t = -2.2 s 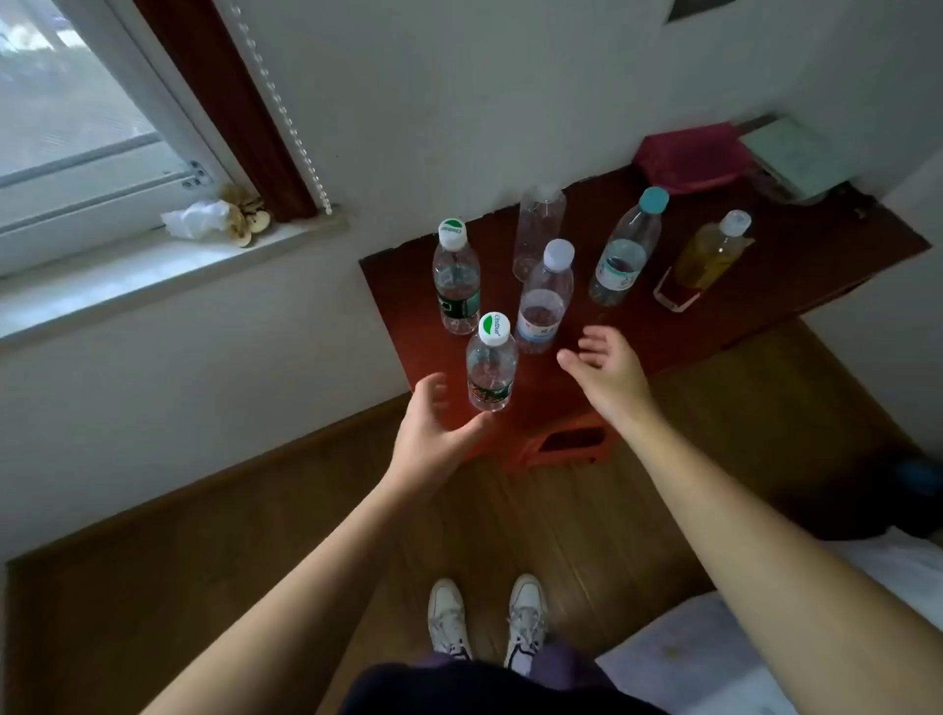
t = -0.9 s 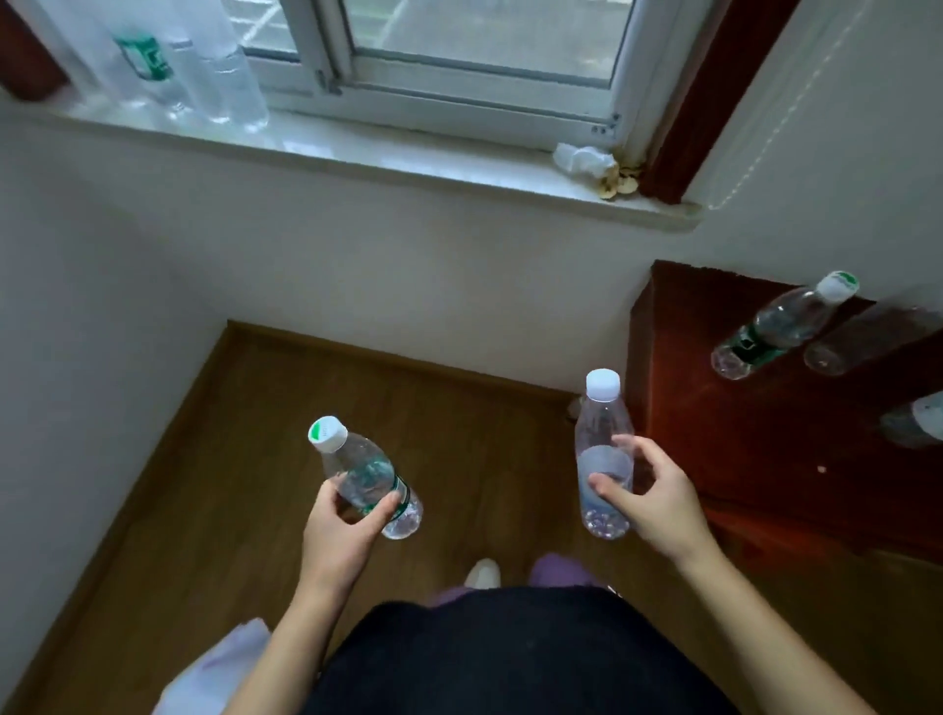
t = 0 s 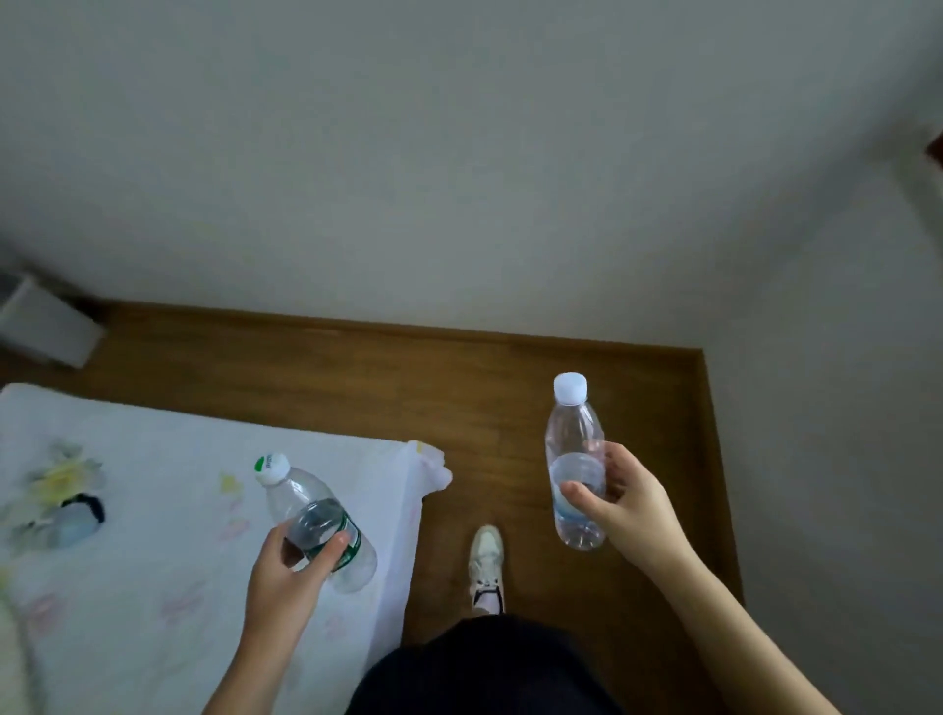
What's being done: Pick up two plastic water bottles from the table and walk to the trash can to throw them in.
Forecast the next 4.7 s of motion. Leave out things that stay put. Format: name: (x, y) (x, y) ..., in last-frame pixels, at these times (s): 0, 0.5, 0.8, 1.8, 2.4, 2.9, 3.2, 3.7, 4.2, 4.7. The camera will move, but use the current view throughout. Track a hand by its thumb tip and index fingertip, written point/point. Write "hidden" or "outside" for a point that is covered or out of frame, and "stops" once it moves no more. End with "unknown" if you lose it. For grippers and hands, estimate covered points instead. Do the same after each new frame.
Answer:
clear bottle with green label and green-white cap: (317, 525) (391, 286) (330, 244) (59, 257) outside outside outside outside outside outside
clear bottle with pale blue label and white cap: (576, 464) (563, 293) (467, 199) (154, 164) outside outside outside outside outside outside
left hand: (349, 538)/(323, 522) (413, 299)/(396, 289) (356, 249)/(330, 253) (82, 249)/(65, 274) outside outside outside outside outside outside
right hand: (562, 488)/(577, 454) (548, 306)/(569, 302) (460, 211)/(471, 204) (144, 165)/(173, 181) outside outside outside outside outside outside

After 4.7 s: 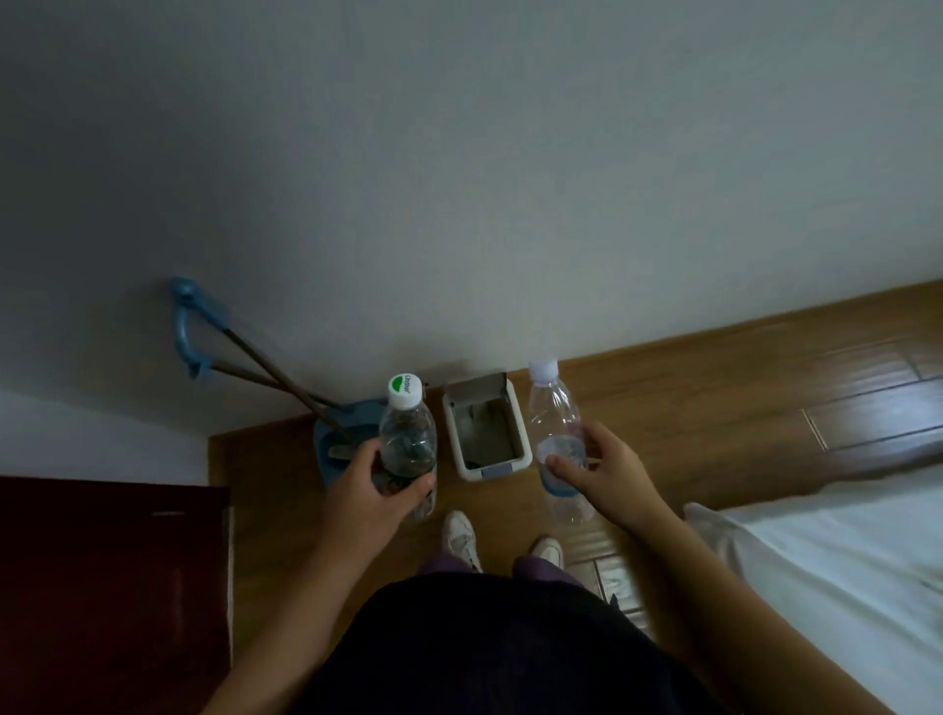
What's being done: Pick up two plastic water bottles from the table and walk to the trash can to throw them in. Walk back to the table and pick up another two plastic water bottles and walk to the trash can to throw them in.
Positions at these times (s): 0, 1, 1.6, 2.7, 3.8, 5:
clear bottle with green label and green-white cap: (408, 448) (443, 400) (476, 423) hidden hidden hidden
clear bottle with pale blue label and white cap: (558, 444) (506, 416) (515, 426) hidden hidden hidden
left hand: (433, 475)/(406, 439) (447, 421)/(446, 390) (479, 439)/(477, 408) (427, 452)/(420, 462) (644, 348)/(637, 362) outside
right hand: (548, 463)/(557, 437) (496, 417)/(518, 413) (500, 432)/(523, 421) (524, 554)/(528, 555) (822, 566)/(815, 566) outside

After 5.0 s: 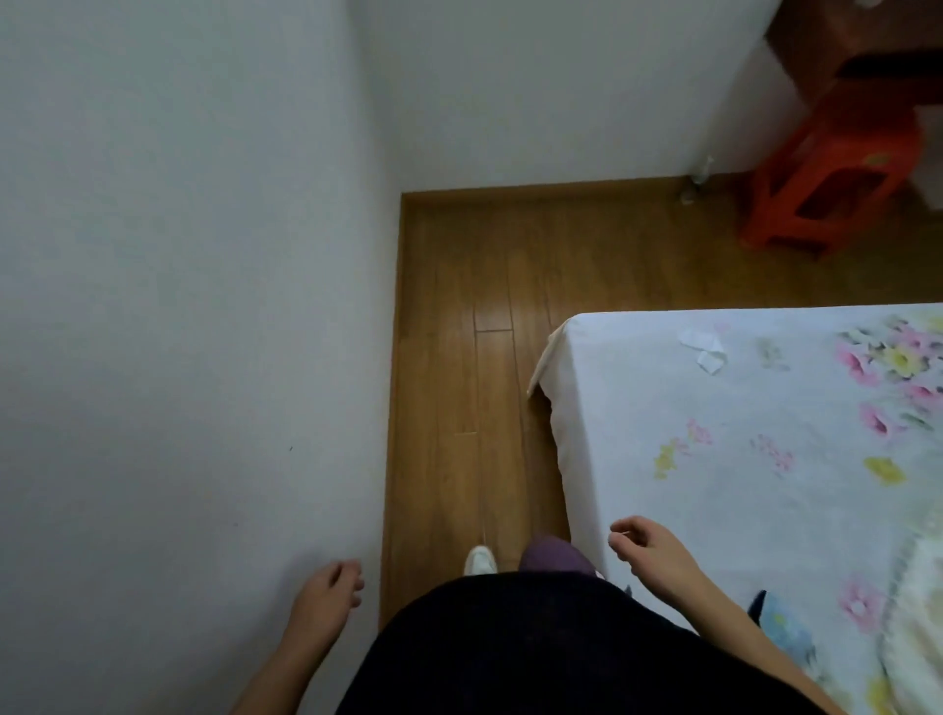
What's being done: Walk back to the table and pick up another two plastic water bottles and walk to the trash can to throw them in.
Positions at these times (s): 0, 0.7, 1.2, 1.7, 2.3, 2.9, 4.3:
left hand: (356, 565)/(366, 582) (397, 313)/(403, 323) (420, 180)/(423, 192) (557, 84)/(553, 95) (675, 52)/(665, 63) (903, 53)/(893, 61) outside
right hand: (610, 541)/(608, 537) (578, 267)/(576, 270) (584, 180)/(581, 183) (663, 205)/(656, 208) (804, 97)/(799, 102) (899, 164)/(898, 158) outside

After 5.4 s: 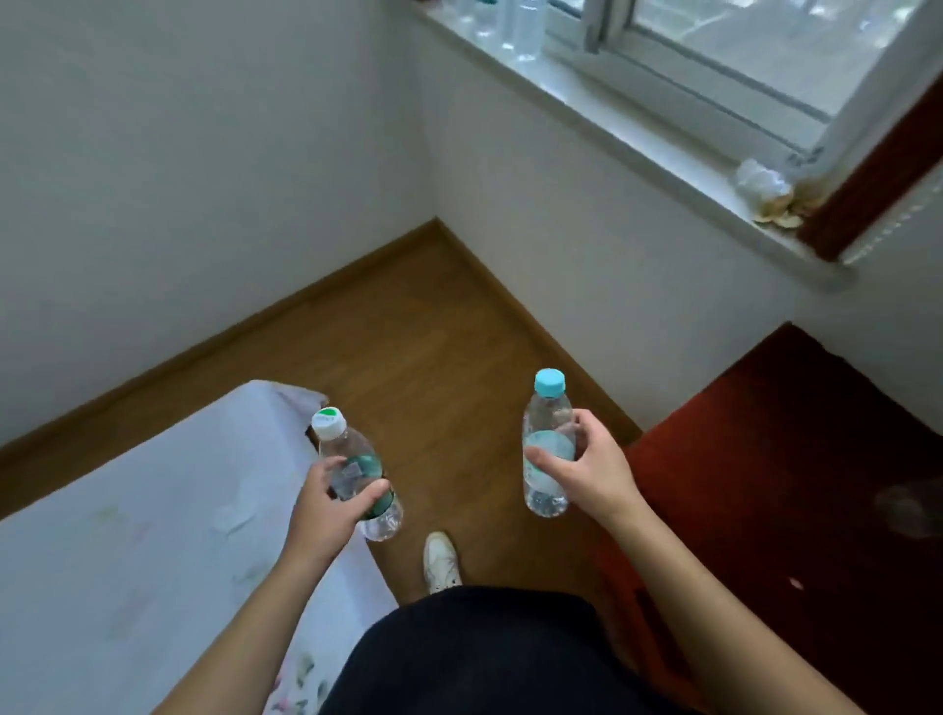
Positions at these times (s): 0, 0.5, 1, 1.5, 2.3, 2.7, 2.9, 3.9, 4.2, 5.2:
clear bottle with green label and green-white cap: (357, 476) (296, 445) (265, 345) (178, 369) (34, 262) (3, 327) outside outside outside outside
clear bottle with turquoise cap: (548, 445) (491, 404) (448, 295) (294, 231) (158, 179) outside outside outside outside outside
left hand: (388, 479)/(356, 457) (316, 444)/(290, 430) (286, 332)/(259, 334) (195, 347)/(178, 367) (45, 236)/(29, 265) outside/(14, 339) outside outside outside outside
right hand: (524, 448)/(548, 420) (452, 398)/(483, 378) (422, 284)/(439, 270) (270, 224)/(278, 216) (133, 171)/(143, 168) outside outside outside outside outside

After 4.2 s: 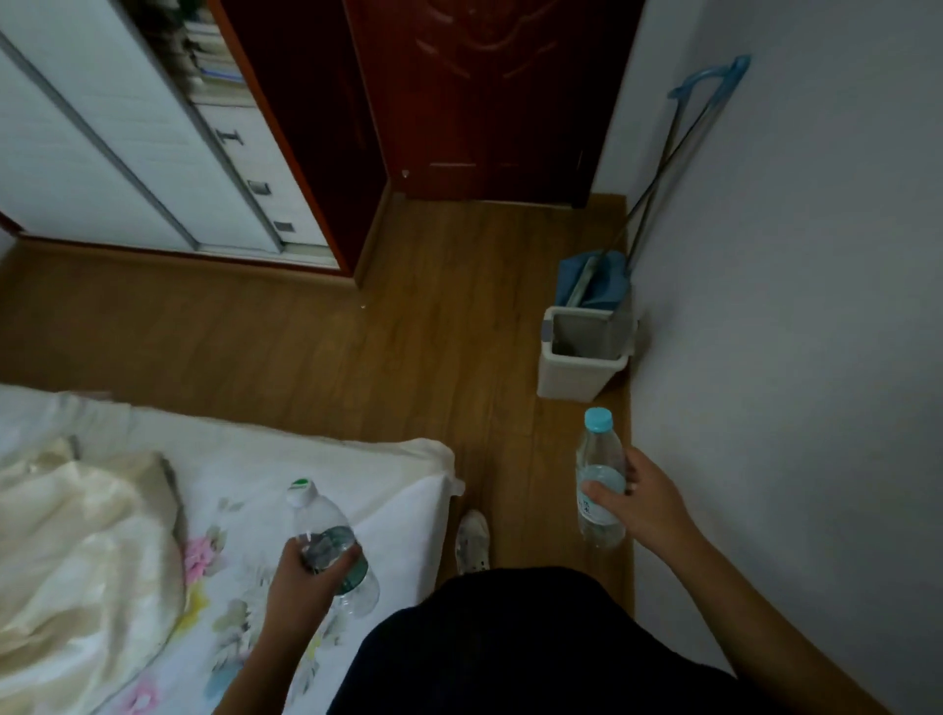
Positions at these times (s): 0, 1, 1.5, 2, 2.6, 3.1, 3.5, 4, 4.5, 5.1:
clear bottle with green label and green-white cap: (332, 548) (442, 179) (563, 143) (587, 246) (592, 315) (589, 314) (589, 314) hidden hidden hidden
clear bottle with turquoise cap: (601, 481) (599, 197) (620, 225) (587, 298) (588, 335) (588, 337) (593, 324) (586, 334) stops
left hand: (363, 554)/(333, 553) (458, 185)/(449, 184) (564, 151)/(567, 147) (583, 252)/(596, 247) (582, 320)/(604, 310) (576, 322)/(580, 321) (566, 290)/(561, 294) (556, 285)/(551, 289) (565, 286)/(560, 290) (564, 289)/(559, 293)
right hand: (577, 484)/(597, 463) (587, 184)/(602, 192) (612, 208)/(635, 230) (585, 285)/(599, 303) (586, 323)/(597, 339) (587, 324)/(598, 343) (594, 311)/(603, 329) (577, 324)/(597, 337) (571, 336)/(574, 345) (585, 327)/(592, 336)

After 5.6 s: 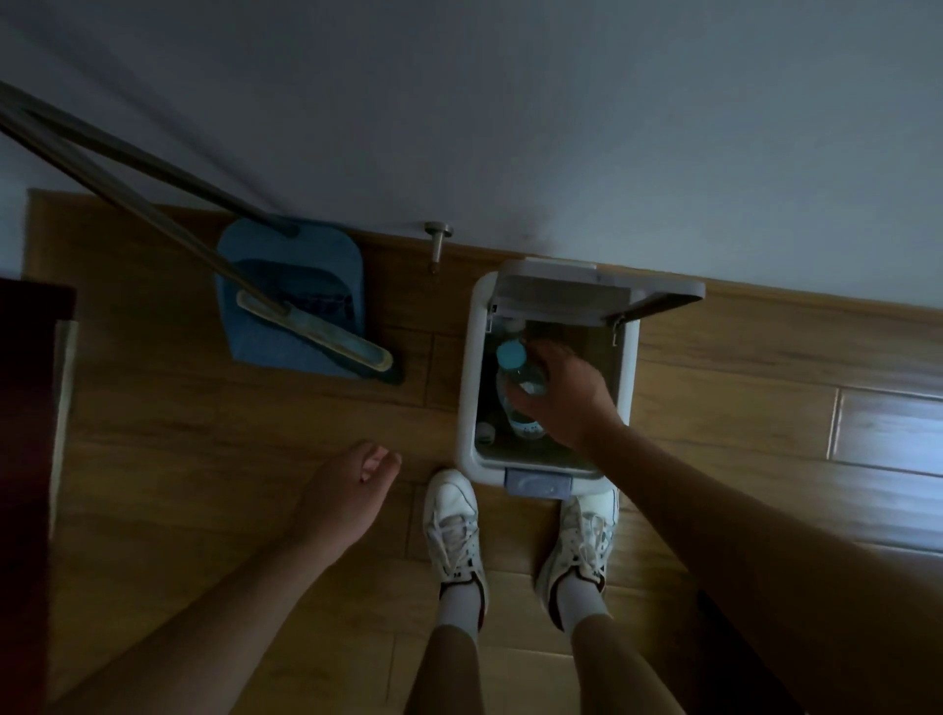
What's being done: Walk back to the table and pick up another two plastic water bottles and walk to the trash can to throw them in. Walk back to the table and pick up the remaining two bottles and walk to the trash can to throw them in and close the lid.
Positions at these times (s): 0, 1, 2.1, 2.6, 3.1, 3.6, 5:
clear bottle with turquoise cap: (522, 391) (669, 522) hidden hidden hidden hidden hidden
left hand: (396, 447)/(395, 446) (458, 662)/(448, 663) unknown
right hand: (509, 387)/(519, 350) outside/(853, 691) unknown

